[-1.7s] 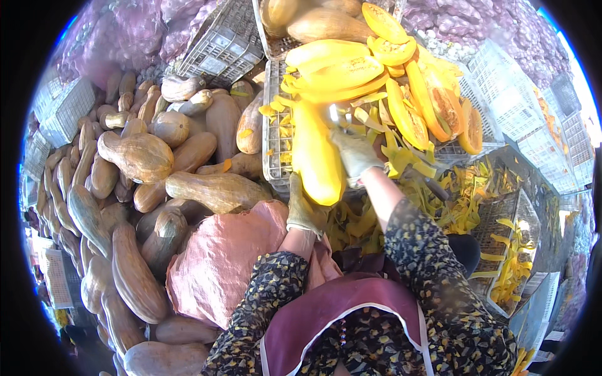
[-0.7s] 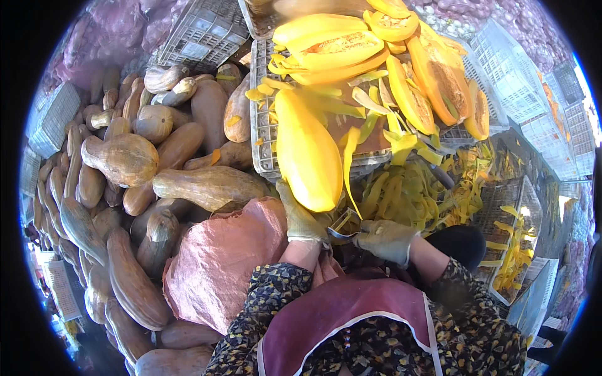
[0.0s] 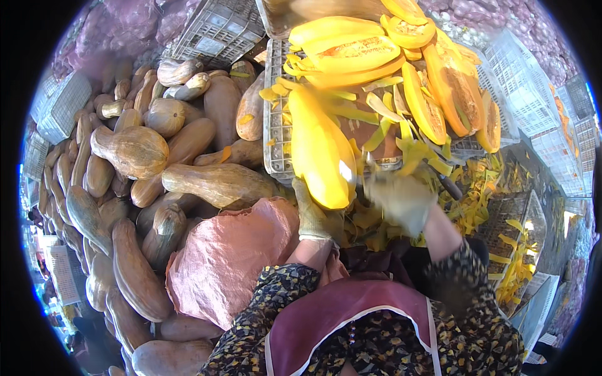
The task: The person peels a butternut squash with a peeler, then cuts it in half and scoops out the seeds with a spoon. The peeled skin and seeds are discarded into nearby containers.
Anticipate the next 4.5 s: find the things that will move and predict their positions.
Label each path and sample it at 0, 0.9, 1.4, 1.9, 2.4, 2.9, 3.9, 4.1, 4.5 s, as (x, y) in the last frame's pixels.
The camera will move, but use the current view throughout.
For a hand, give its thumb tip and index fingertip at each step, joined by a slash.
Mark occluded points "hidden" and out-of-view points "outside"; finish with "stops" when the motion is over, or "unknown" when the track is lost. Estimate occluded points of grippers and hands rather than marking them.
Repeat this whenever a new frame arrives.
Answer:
peeled butternut squash: (321, 150) (322, 147) (322, 145) (319, 153) (318, 166) (326, 157) (330, 152) (329, 165) (332, 168)
metal vegetable peeler: (354, 173) (347, 142) (369, 231) (361, 123) (304, 102) (372, 194) (352, 109) (355, 124) (331, 122)
left hand: (291, 178)/(319, 165) (292, 166)/(322, 156) (291, 166)/(321, 155) (307, 170)/(309, 159) (278, 183)/(309, 166) (289, 177)/(320, 158) (299, 168)/(322, 156) (291, 184)/(320, 169) (296, 185)/(329, 168)
right hand: (356, 187)/(358, 182) (368, 168)/(357, 160) (379, 238)/(380, 239) (348, 145)/(344, 132) (322, 116)/(329, 121) (376, 212)/(375, 205) (358, 144)/(350, 127) (359, 151)/(350, 134) (346, 135)/(352, 146)

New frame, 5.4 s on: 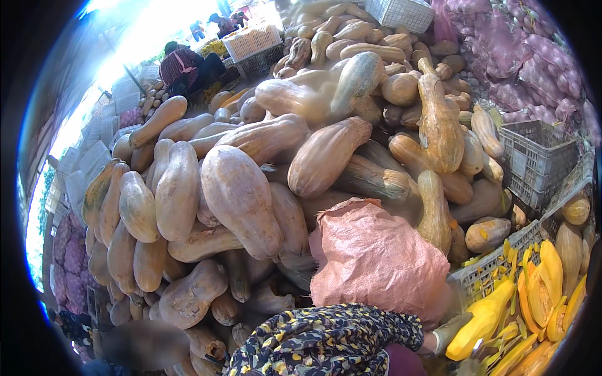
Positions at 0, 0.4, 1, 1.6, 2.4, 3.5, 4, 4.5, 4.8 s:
peeled butternut squash: (480, 324) (481, 315) (479, 318) (471, 312) (479, 310) (479, 311) (482, 308) (478, 304) (472, 308)
metal vegetable peeler: (480, 348) (460, 353) (426, 359) (493, 323) (507, 311) (514, 280) (441, 362) (499, 322) (503, 314)
left hand: (471, 311)/(479, 316) (466, 302)/(474, 309) (466, 300)/(472, 311) (464, 288)/(468, 300) (466, 298)/(471, 310) (465, 301)/(468, 311) (469, 296)/(473, 307) (469, 295)/(470, 292) (457, 291)/(467, 304)
right hand: (499, 287)/(497, 287) (498, 338)/(496, 330) (434, 367)/(429, 368) (482, 324)/(484, 319) (494, 326)/(492, 325) (511, 295)/(506, 300) (434, 375)/(432, 375) (489, 315)/(491, 309) (492, 315)/(491, 308)

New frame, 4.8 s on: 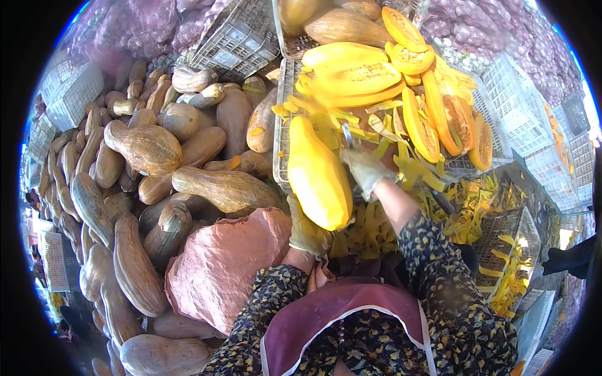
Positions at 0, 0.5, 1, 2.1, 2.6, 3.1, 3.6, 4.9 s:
peeled butternut squash: (318, 176) (320, 173) (323, 173) (307, 179) (318, 175) (321, 176) (325, 172) (330, 169)
metal vegetable peeler: (347, 136) (341, 170) (296, 121) (323, 135) (347, 218) (303, 125) (339, 135) (369, 252)
left hand: (286, 193)/(313, 179) (296, 189)/(323, 174) (297, 189)/(319, 178) (273, 198)/(304, 183) (290, 195)/(319, 183) (297, 193)/(317, 184) (297, 196)/(328, 184) (301, 191)/(330, 179)
right hand: (339, 151)/(335, 148) (355, 181)/(361, 187) (309, 118)/(320, 120) (333, 162)/(325, 149) (355, 220)/(358, 218) (315, 132)/(326, 135) (354, 157)/(353, 158) (381, 255)/(381, 251)

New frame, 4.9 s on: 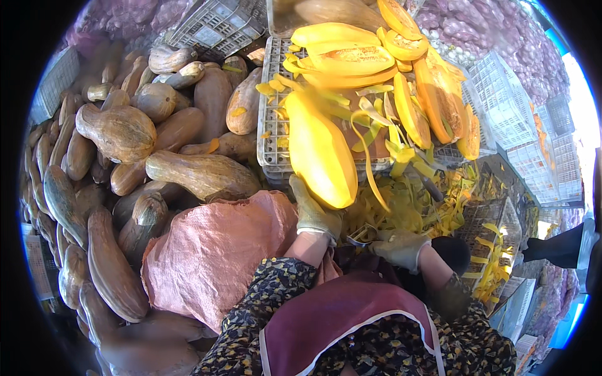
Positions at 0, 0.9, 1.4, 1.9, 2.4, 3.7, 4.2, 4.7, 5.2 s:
peeled butternut squash: (321, 152) (324, 143) (329, 141) (318, 138) (324, 123) (288, 139) (283, 139) (324, 154) (318, 141)
metal vegetable peeler: (361, 240) (371, 209) (359, 188) (368, 218) (363, 218) (403, 152) (373, 101) (399, 165) (444, 142)
left hand: (289, 175)/(319, 163) (302, 165)/(320, 156) (312, 167)/(322, 158) (295, 169)/(308, 162) (350, 165)/(347, 133) (303, 130)/(280, 98) (286, 152)/(262, 117) (313, 172)/(319, 125) (342, 157)/(332, 128)
right hand: (375, 243)/(374, 238) (378, 223)/(376, 218) (369, 207)/(365, 201) (369, 236)/(363, 234) (366, 234)/(359, 232) (407, 159)/(401, 164) (365, 115)/(368, 125) (393, 184)/(390, 172) (439, 154)/(437, 148)

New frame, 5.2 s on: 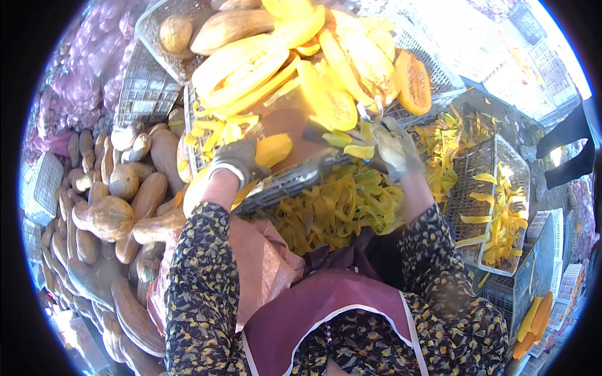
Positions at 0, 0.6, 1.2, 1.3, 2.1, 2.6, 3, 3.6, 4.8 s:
peeled butternut squash: (240, 169) (237, 181) (240, 179) (239, 178) (237, 178) (237, 180) (238, 173) (247, 147) (227, 161)
metal vegetable peeler: (372, 111) (243, 109) (201, 111) stops
large dark-bladed knife: (339, 143) (339, 143) (339, 143) (337, 142) (327, 168) (292, 138) (304, 148) (315, 82) (319, 157)
left hand: (266, 175)/(251, 150) (272, 172)/(254, 154) (272, 173)/(257, 154) (270, 175)/(253, 148) (275, 170)/(259, 150) (268, 164)/(259, 156) (276, 163)/(265, 147) (252, 159)/(228, 130) (274, 89)/(262, 76)
right hand: (369, 126)/(366, 120) (253, 111)/(261, 115) (330, 134)/(333, 133) (371, 148)/(374, 142) (346, 203)/(340, 215) (309, 171)/(314, 177) (314, 182)/(313, 185) (297, 162)/(304, 151) (329, 204)/(335, 200)

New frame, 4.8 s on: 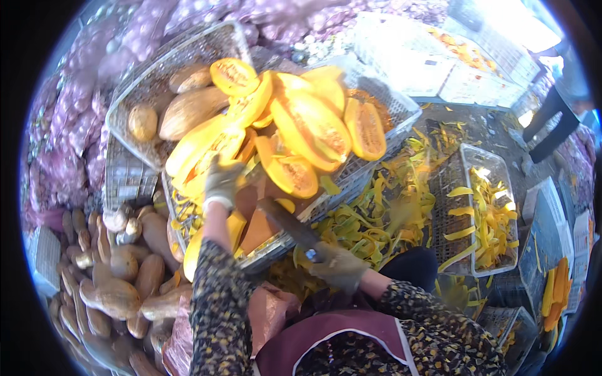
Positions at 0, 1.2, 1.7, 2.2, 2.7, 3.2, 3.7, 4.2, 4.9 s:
peeled butternut squash: (213, 243) (214, 226) (219, 224) (219, 237) (225, 239) (199, 242) (196, 250) (203, 251) (202, 247)
large dark-bladed knife: (292, 226) hidden hidden (286, 231) (263, 198) (229, 193) (243, 207) (185, 256) (243, 237)
left hand: (239, 171)/(227, 158) (190, 216)/(184, 211) (199, 226)/(185, 218) (197, 233)/(191, 226) (181, 251)/(183, 249) (162, 241)/(159, 234) (201, 247)/(163, 226) (218, 256)/(176, 234) (220, 266)/(174, 247)
right hand: (309, 266)/(314, 261) (357, 176)/(353, 183) (301, 269)/(300, 270) (313, 254)/(316, 242) (275, 228)/(282, 220) (233, 238)/(237, 234) (277, 263)/(275, 251) (240, 301)/(248, 290) (262, 272)/(274, 265)

